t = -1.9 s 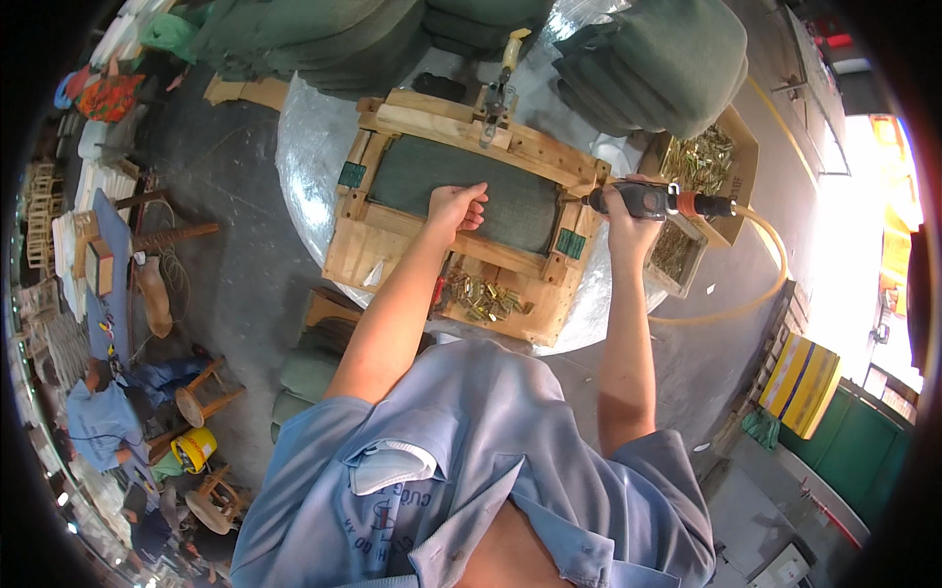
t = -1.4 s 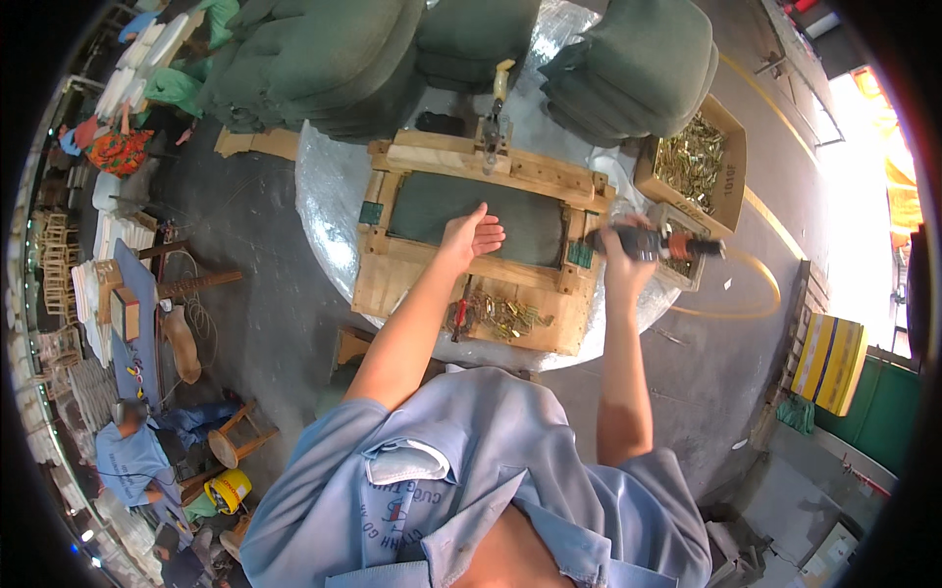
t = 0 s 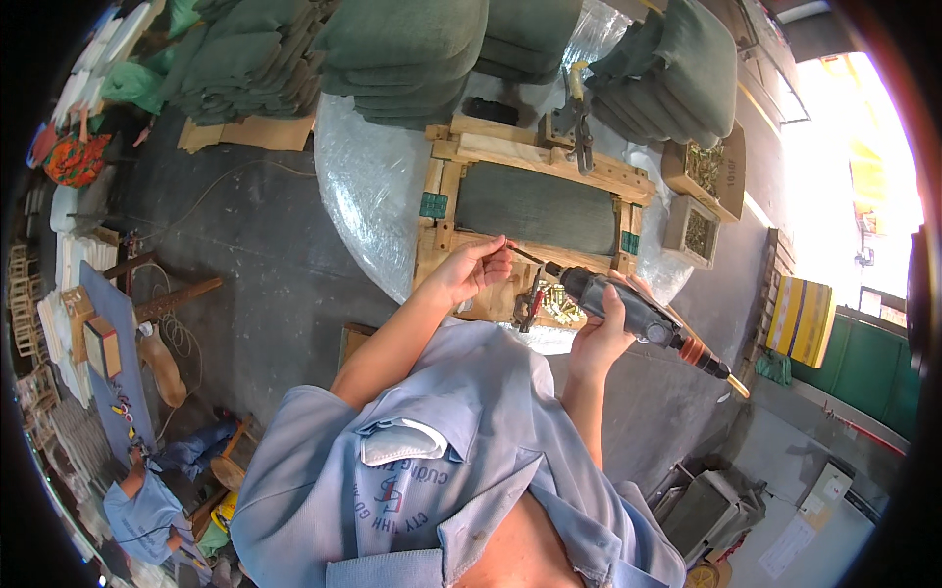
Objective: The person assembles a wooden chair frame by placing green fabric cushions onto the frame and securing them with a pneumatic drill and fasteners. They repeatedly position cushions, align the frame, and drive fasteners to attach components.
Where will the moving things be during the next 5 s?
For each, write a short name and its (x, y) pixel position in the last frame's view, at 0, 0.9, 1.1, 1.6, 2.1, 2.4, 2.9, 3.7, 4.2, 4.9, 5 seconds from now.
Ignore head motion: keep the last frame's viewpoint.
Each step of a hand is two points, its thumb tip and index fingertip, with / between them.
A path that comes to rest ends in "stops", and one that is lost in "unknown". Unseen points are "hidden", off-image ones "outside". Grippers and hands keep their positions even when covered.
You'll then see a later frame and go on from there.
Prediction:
pneumatic drill with orange collar: (633, 313) (620, 307) (619, 301) (601, 274) (587, 204) (562, 184) (553, 175) (549, 170) (548, 170) (530, 153) (522, 164)
left hand: (496, 238)/(510, 245) (495, 233)/(505, 235) (495, 228)/(505, 231) (488, 210)/(498, 211) (459, 200)/(464, 179) (462, 202)/(466, 173) (467, 203)/(470, 181) (467, 206)/(469, 188) (469, 206)/(471, 194) (472, 204)/(471, 203) (471, 196)/(470, 195)
right hand: (609, 291)/(635, 278) (597, 286)/(624, 274) (597, 279)/(623, 267) (580, 253)/(606, 238) (550, 189)/(583, 172) (522, 173)/(552, 154) (514, 168)/(540, 148) (507, 161)/(533, 140) (508, 161)/(533, 142) (486, 152)/(506, 136) (484, 155)/(504, 138)

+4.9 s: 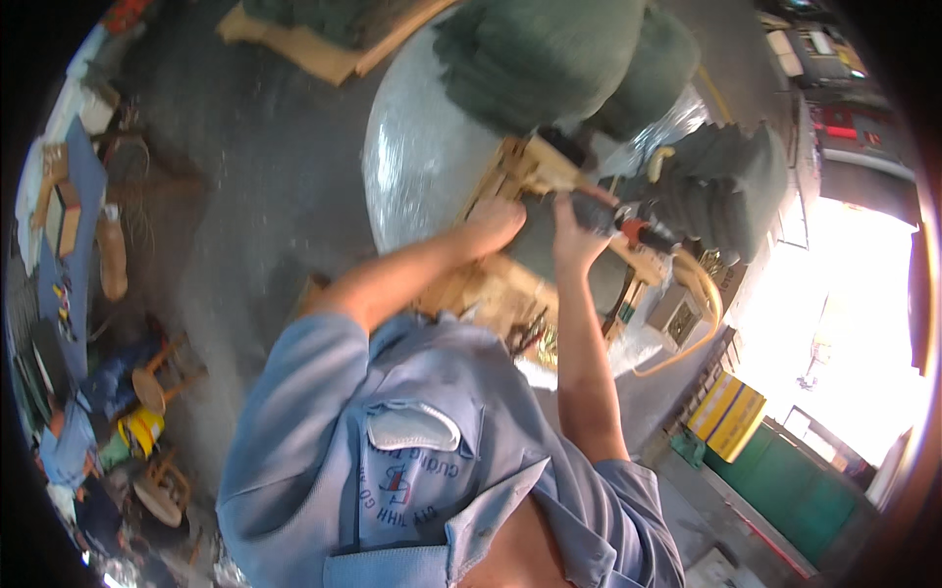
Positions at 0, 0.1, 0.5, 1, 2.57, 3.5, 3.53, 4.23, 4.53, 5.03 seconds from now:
pneumatic drill with orange collar: (601, 216) (590, 222) (619, 300) (620, 382) (625, 361) (619, 241) (617, 239) (595, 186) (628, 247) (629, 364)
left hand: (511, 225)/(509, 223) (515, 218)/(512, 215) (478, 194)/(502, 205) (508, 202)/(548, 224) (480, 260)/(484, 258) (502, 231)/(488, 195) (503, 232)/(488, 195) (501, 227)/(489, 190) (497, 220)/(484, 184) (485, 212)/(474, 182)
right hand: (563, 195)/(587, 190) (560, 197)/(585, 190) (598, 267)/(626, 258) (596, 342)/(634, 331) (598, 332)/(624, 314) (586, 220)/(612, 211) (584, 218)/(609, 209) (554, 184)/(576, 171) (598, 227)/(621, 214) (643, 370)/(635, 351)

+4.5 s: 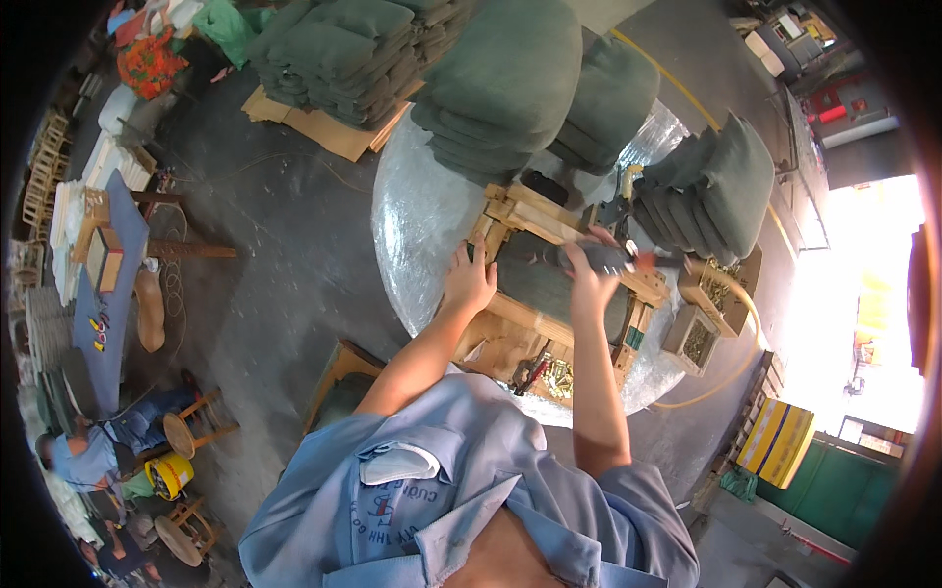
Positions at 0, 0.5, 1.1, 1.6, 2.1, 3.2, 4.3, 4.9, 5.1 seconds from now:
pneumatic drill with orange collar: (603, 260) (655, 391) (654, 347) stops
right hand: (574, 249)/(595, 234) (666, 396)/(655, 378) (651, 345)/(642, 337) (630, 154)/(624, 151) (617, 138)/(621, 157) (540, 338)/(537, 342) (553, 347)/(562, 331) (584, 322)/(569, 320) (592, 313)/(561, 324)

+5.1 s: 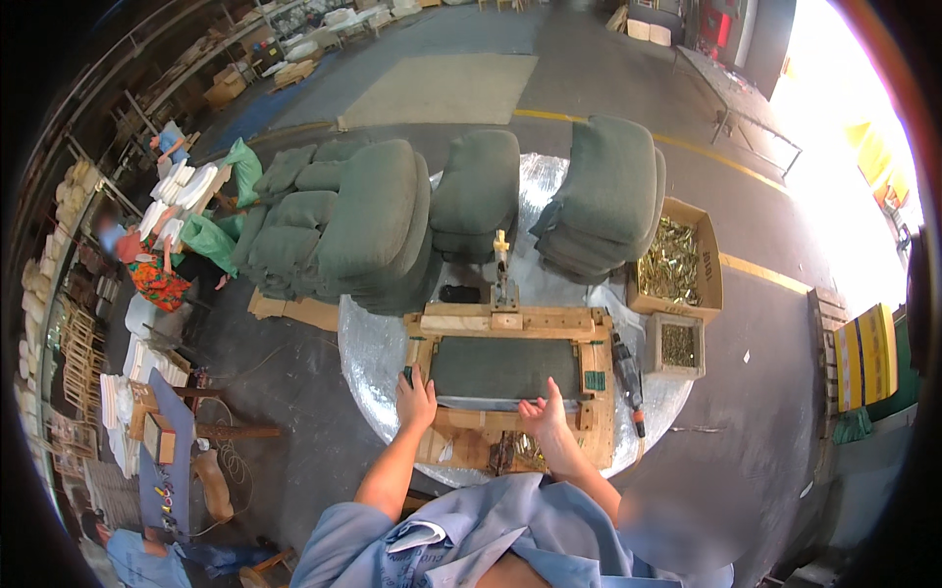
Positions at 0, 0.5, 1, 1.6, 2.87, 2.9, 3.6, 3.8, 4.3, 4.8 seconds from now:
green fabric cushion: (503, 369) (504, 369) (506, 359) (531, 357) (616, 172) stops
green fabric cushion: (477, 182) (477, 182) (477, 182) (477, 182) (477, 182) (477, 182) (475, 180) (464, 178) (460, 156) (424, 440)
left hand: (430, 384)/(412, 365) (431, 383)/(412, 366) (460, 376)/(465, 347) (461, 384)/(460, 365) (487, 397)/(471, 382) (487, 395)/(471, 380) (491, 398)/(476, 382) (489, 397)/(474, 381) (429, 356)/(469, 354) (388, 408)/(428, 381)
right hand: (548, 377)/(537, 400) (540, 374)/(525, 383) (529, 356)/(524, 363) (540, 447)/(546, 426) (622, 242)/(610, 253) (611, 247)/(600, 259) (489, 198)/(495, 203) (501, 161)/(501, 166) (551, 304)/(552, 254) (531, 380)/(527, 354)

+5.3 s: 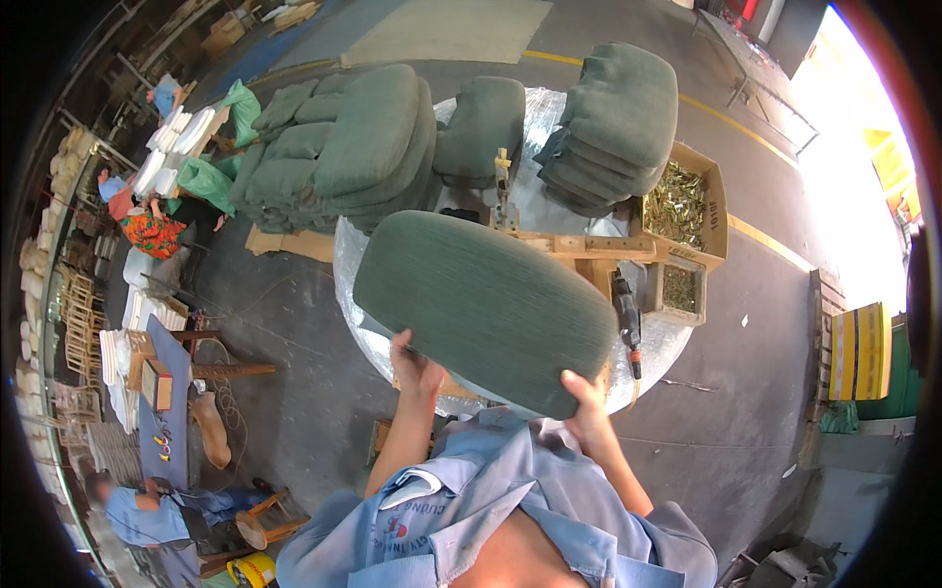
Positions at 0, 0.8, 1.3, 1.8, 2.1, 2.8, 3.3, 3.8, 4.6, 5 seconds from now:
green fabric cushion: (484, 309) (567, 369) (573, 344) (519, 291) (516, 292) (503, 291) (504, 286) (508, 289) (497, 283) (497, 283)
wooden bar with holes: (581, 247) (569, 247) (482, 292) (436, 345) (488, 322) (479, 312) (479, 312) (479, 312) (476, 308) (464, 308)
left hand: (407, 330)/(417, 310) (554, 262)/(559, 232) (463, 312)/(455, 286) (424, 367)/(405, 353) (476, 330)/(465, 313) (420, 261)/(403, 257) (589, 319)/(590, 288) (575, 312)/(576, 283) (472, 339)/(451, 317) (451, 325)/(449, 291)
right hand: (571, 378)/(568, 348) (624, 432)/(612, 419) (643, 395)/(632, 383) (601, 291)/(593, 293) (603, 288)/(597, 294) (594, 287)/(603, 308) (600, 272)/(602, 285) (598, 285)/(601, 300) (554, 241)/(558, 235) (567, 281)/(575, 271)

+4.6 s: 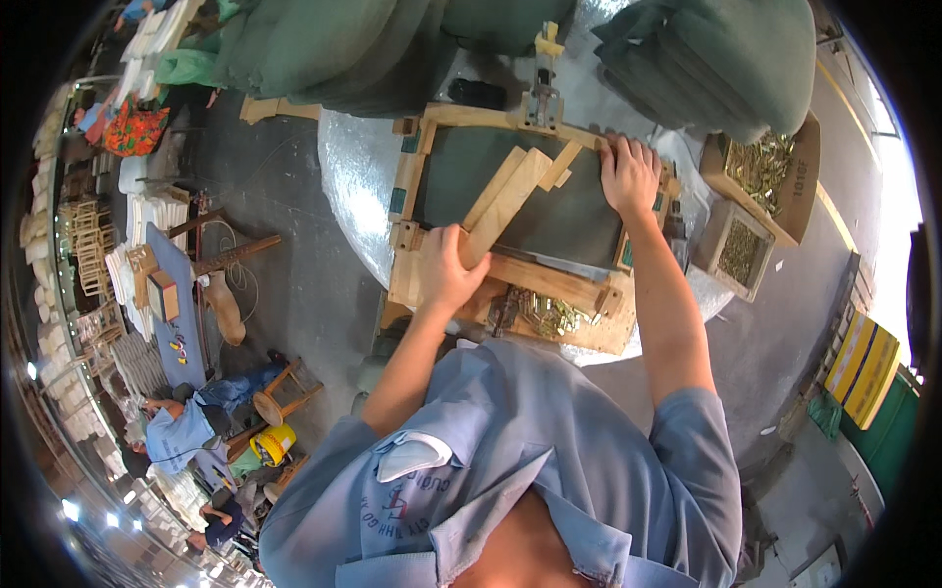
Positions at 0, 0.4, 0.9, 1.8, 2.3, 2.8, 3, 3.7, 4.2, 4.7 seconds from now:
wooden bar with holes: (493, 218) (476, 219) (523, 194) (534, 194) (535, 190) (574, 180) (547, 179) (514, 159) (532, 150) (529, 159)
toggle clamp with red handle: (503, 312) (503, 312) (507, 313) (508, 290) (510, 275) (508, 274) (509, 274) hidden hidden hidden
left hand: (484, 256)/(459, 228) (459, 238)/(458, 198) (504, 210)/(517, 169) (502, 212)/(514, 170) (517, 222)/(510, 174) (568, 198)/(567, 163) (563, 186)/(572, 165) (542, 184)/(551, 155) (547, 171)/(554, 136) (558, 178)/(566, 147)
right hand: (608, 145)/(614, 136) (615, 206)/(629, 198) (496, 341)/(499, 347) (517, 271)/(514, 287) (525, 258)/(524, 274) (523, 257)/(522, 272) (520, 259)/(520, 273) (524, 264)/(524, 276) stops

